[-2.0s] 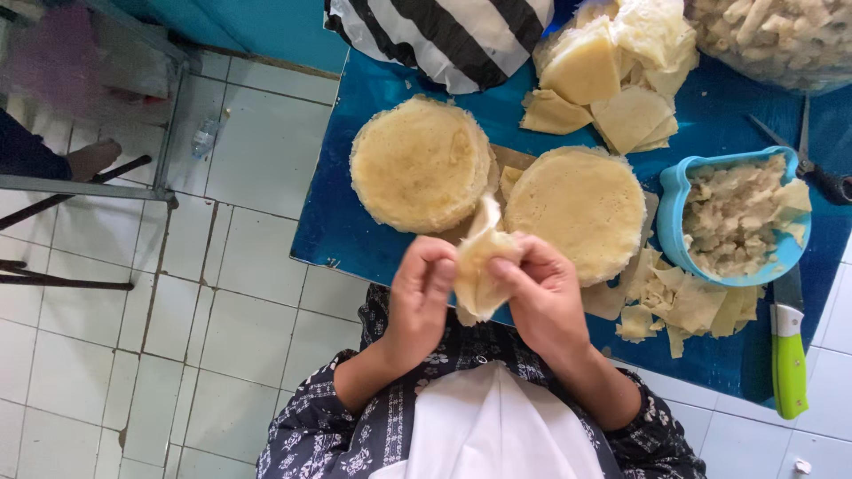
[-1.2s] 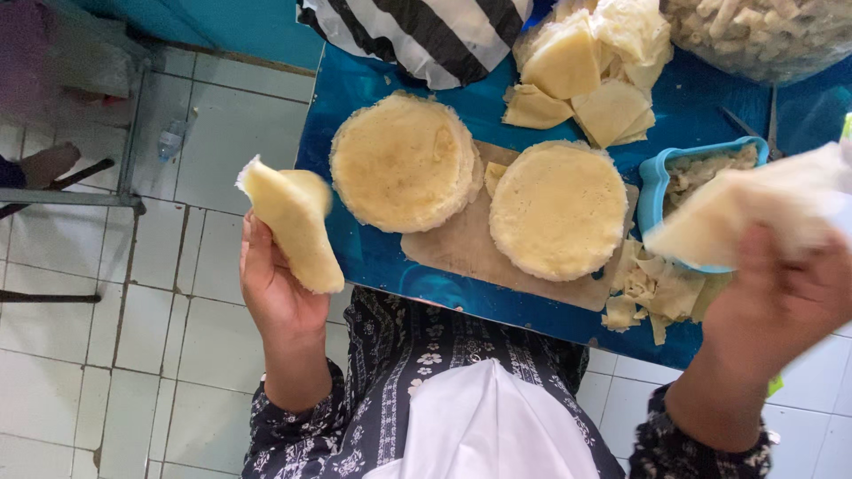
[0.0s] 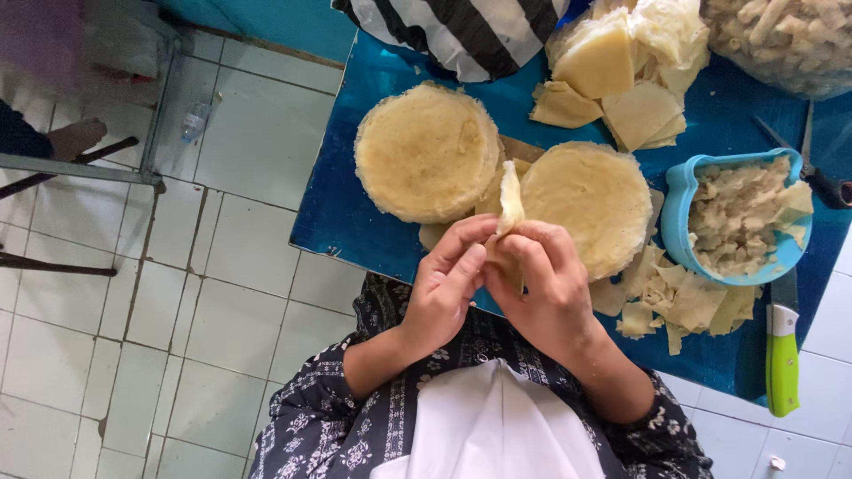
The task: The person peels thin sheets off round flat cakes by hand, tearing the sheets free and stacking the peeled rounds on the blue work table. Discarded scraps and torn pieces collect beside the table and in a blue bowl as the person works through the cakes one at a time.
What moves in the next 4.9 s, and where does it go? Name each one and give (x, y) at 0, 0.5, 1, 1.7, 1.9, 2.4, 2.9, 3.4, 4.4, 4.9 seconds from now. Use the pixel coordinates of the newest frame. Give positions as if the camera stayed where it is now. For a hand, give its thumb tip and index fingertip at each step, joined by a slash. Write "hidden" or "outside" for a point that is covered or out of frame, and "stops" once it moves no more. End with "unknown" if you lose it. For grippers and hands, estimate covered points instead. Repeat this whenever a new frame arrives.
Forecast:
thin round pastry sheet: hidden hidden hidden (537, 208) (509, 247) (496, 286) (486, 323) (534, 290) (570, 205) (570, 214)
thin round pastry sheet: (507, 224) (495, 215) (489, 209) (420, 213) (434, 250) (443, 297) (441, 295) (374, 262) (352, 277) (450, 287)
left hand: (476, 252)/(495, 227) (487, 268)/(478, 245) (476, 258)/(477, 247) (350, 233)/(360, 221) (382, 256)/(386, 241) (444, 285)/(445, 272) (433, 300)/(434, 291) (321, 254)/(339, 230) (312, 277)/(327, 249) (403, 321)/(452, 285)
right hand: (488, 264)/(501, 242) (503, 262)/(499, 260) (494, 260)/(497, 243) (601, 241)/(581, 230) (561, 260)/(521, 226) (499, 317)/(510, 244) (506, 334)/(496, 295) (608, 304)/(596, 278) (530, 272)/(528, 234) (446, 330)/(449, 320)

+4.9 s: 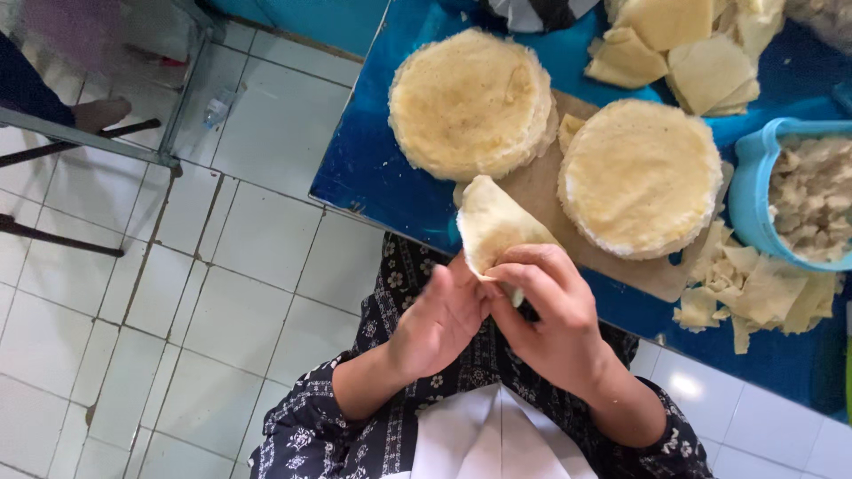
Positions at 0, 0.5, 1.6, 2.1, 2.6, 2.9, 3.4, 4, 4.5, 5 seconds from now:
thin round pastry sheet: hidden hidden hidden hidden hidden hidden (493, 342) (712, 267) (685, 117) (684, 112)
thin round pastry sheet: (499, 233) (484, 324) (492, 323) (496, 338) (477, 332) (476, 333) (478, 301) (335, 174) (317, 133) (369, 133)
left hand: (437, 268)/(499, 236) (479, 335)/(470, 312) (481, 342)/(479, 331) (470, 356)/(471, 347) (473, 348)/(469, 312) (432, 325)/(439, 297) (474, 317)/(476, 308) (278, 154)/(312, 135) (262, 110)/(292, 91) (335, 109)/(355, 99)
right hand: (489, 288)/(495, 272) (502, 329)/(494, 326) (504, 353)/(504, 353) (509, 339)/(506, 324) (501, 352)/(499, 332) (533, 359)/(531, 338) (525, 335)/(504, 306) (779, 272)/(752, 235) (649, 186)/(643, 128) (627, 182)/(634, 117)

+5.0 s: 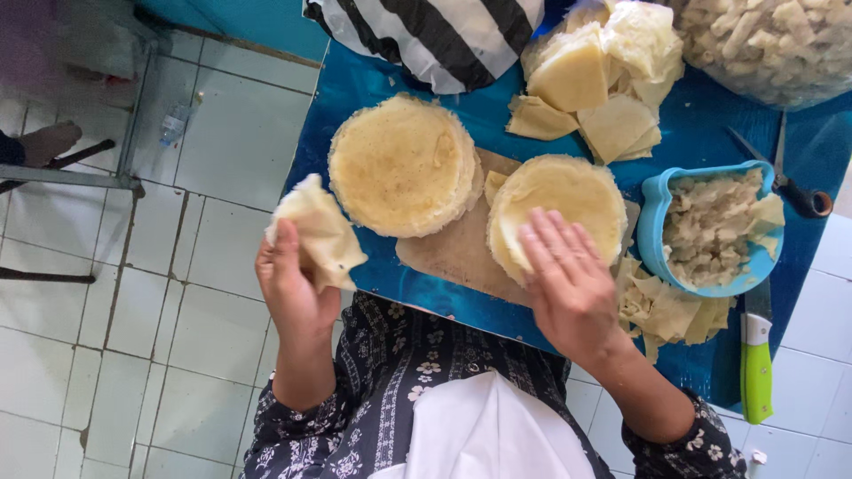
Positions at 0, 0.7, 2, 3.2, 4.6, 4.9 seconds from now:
thin round pastry sheet: (317, 234) (589, 330) (444, 321) stops
thin round pastry sheet: hidden hidden hidden (380, 209) (352, 178) (341, 187)
thin round pastry sheet: hidden hidden hidden (388, 151) (427, 153) (448, 139)
left hand: (284, 224)/(302, 206) (525, 242)/(537, 230) (373, 214)/(365, 199) (377, 218)/(385, 208) (343, 178)/(356, 198) (296, 183)/(320, 178)
right hand: (524, 268)/(522, 223) (613, 257)/(596, 243) (461, 256)/(450, 239) (409, 164)/(404, 159) (477, 154)/(468, 154) (504, 129)/(495, 123)

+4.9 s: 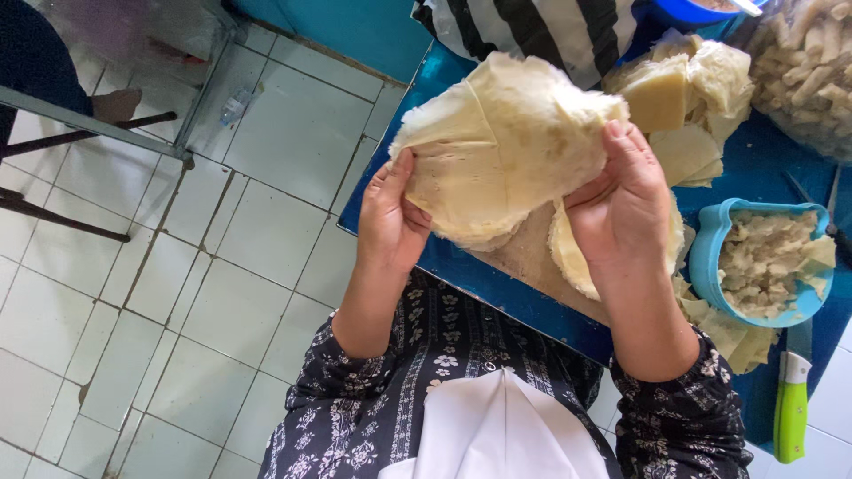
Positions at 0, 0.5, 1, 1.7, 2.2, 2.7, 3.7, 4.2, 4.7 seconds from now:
thin round pastry sheet: (446, 160) (357, 145) (606, 260) (625, 244) (627, 230) stops
thin round pastry sheet: hidden hidden hidden hidden hidden hidden (540, 151) (542, 169) (542, 169)
thin round pastry sheet: (546, 133) (480, 158) (480, 181) (480, 181) (481, 176) (514, 180) (374, 165) (488, 188) (521, 185)
left hand: (401, 152)/(423, 152) (347, 141)/(357, 132) (597, 248)/(614, 233) (611, 196)/(620, 171) (421, 192)/(419, 192) (504, 230)/(497, 190) (350, 187)/(362, 171) (459, 218)/(475, 183) (522, 253)/(524, 223)
right hand: (616, 124)/(606, 118) (505, 207)/(498, 185) (637, 263)/(617, 222) (669, 236)/(696, 216) (494, 228)/(492, 220) (518, 212)/(511, 213) (549, 196)/(548, 184) (524, 243)/(523, 239) (539, 242)/(538, 240)

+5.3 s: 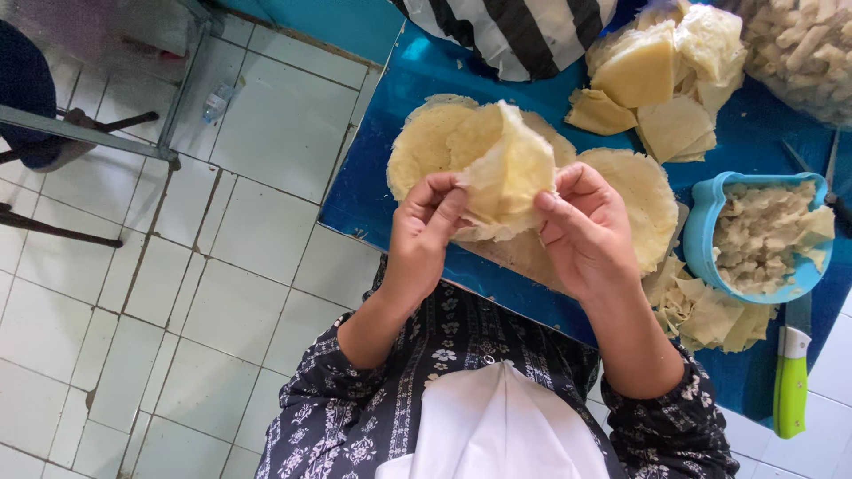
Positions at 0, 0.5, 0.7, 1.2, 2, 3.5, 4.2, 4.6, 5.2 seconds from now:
thin round pastry sheet: hidden hidden (508, 169) (555, 169) (599, 253) (589, 194) stops
thin round pastry sheet: (506, 173) (508, 182) (458, 181) (409, 157) (478, 168) (470, 171) (466, 162) (478, 169) (469, 175)
left hand: (461, 193)/(471, 181) (485, 203)/(486, 184) (435, 172)/(445, 160) (324, 156)/(344, 141) (584, 217)/(597, 196) (444, 186)/(444, 177) (473, 188)/(468, 177) (468, 185)/(468, 177) (460, 170)/(456, 152)
right hand: (547, 200)/(556, 195) (518, 205)/(517, 176) (540, 175)/(530, 165) (642, 169)/(626, 136) (633, 247)/(629, 227) (498, 176)/(496, 173) (495, 189)/(487, 184) (511, 163)/(503, 166) (495, 164)/(495, 162)

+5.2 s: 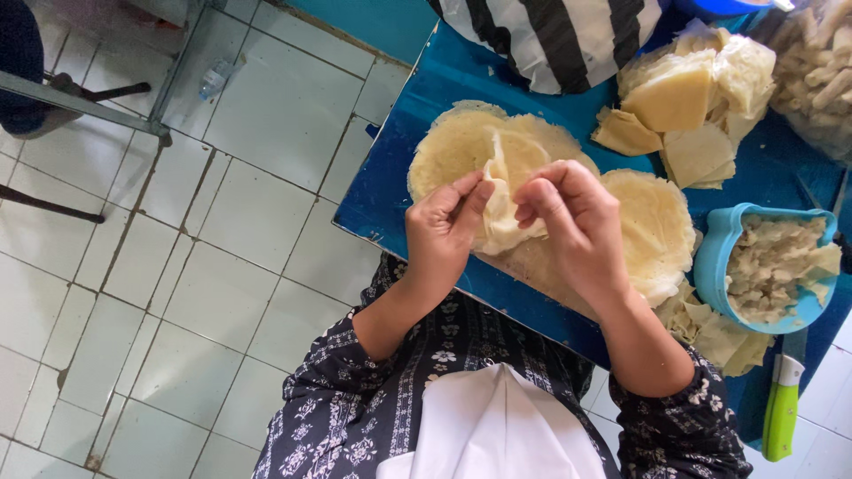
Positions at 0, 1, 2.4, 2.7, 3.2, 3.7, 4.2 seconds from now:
thin round pastry sheet: hidden hidden (529, 203) (525, 213) (655, 260) (645, 226) (640, 244)
thin round pastry sheet: (499, 197) (495, 207) (461, 192) (492, 220) (407, 174) (373, 196) (397, 193)
left hand: (489, 191)/(486, 172) (452, 191)/(453, 162) (450, 175)/(448, 164) (489, 210)/(475, 198) (378, 168)/(389, 148) (338, 185)/(347, 167) (366, 181)/(376, 165)
right hand: (528, 189)/(527, 186) (536, 188)/(539, 186) (568, 194)/(572, 184) (540, 204)/(540, 187) (714, 255)/(697, 231) (638, 268)/(636, 250) (624, 299)/(620, 278)

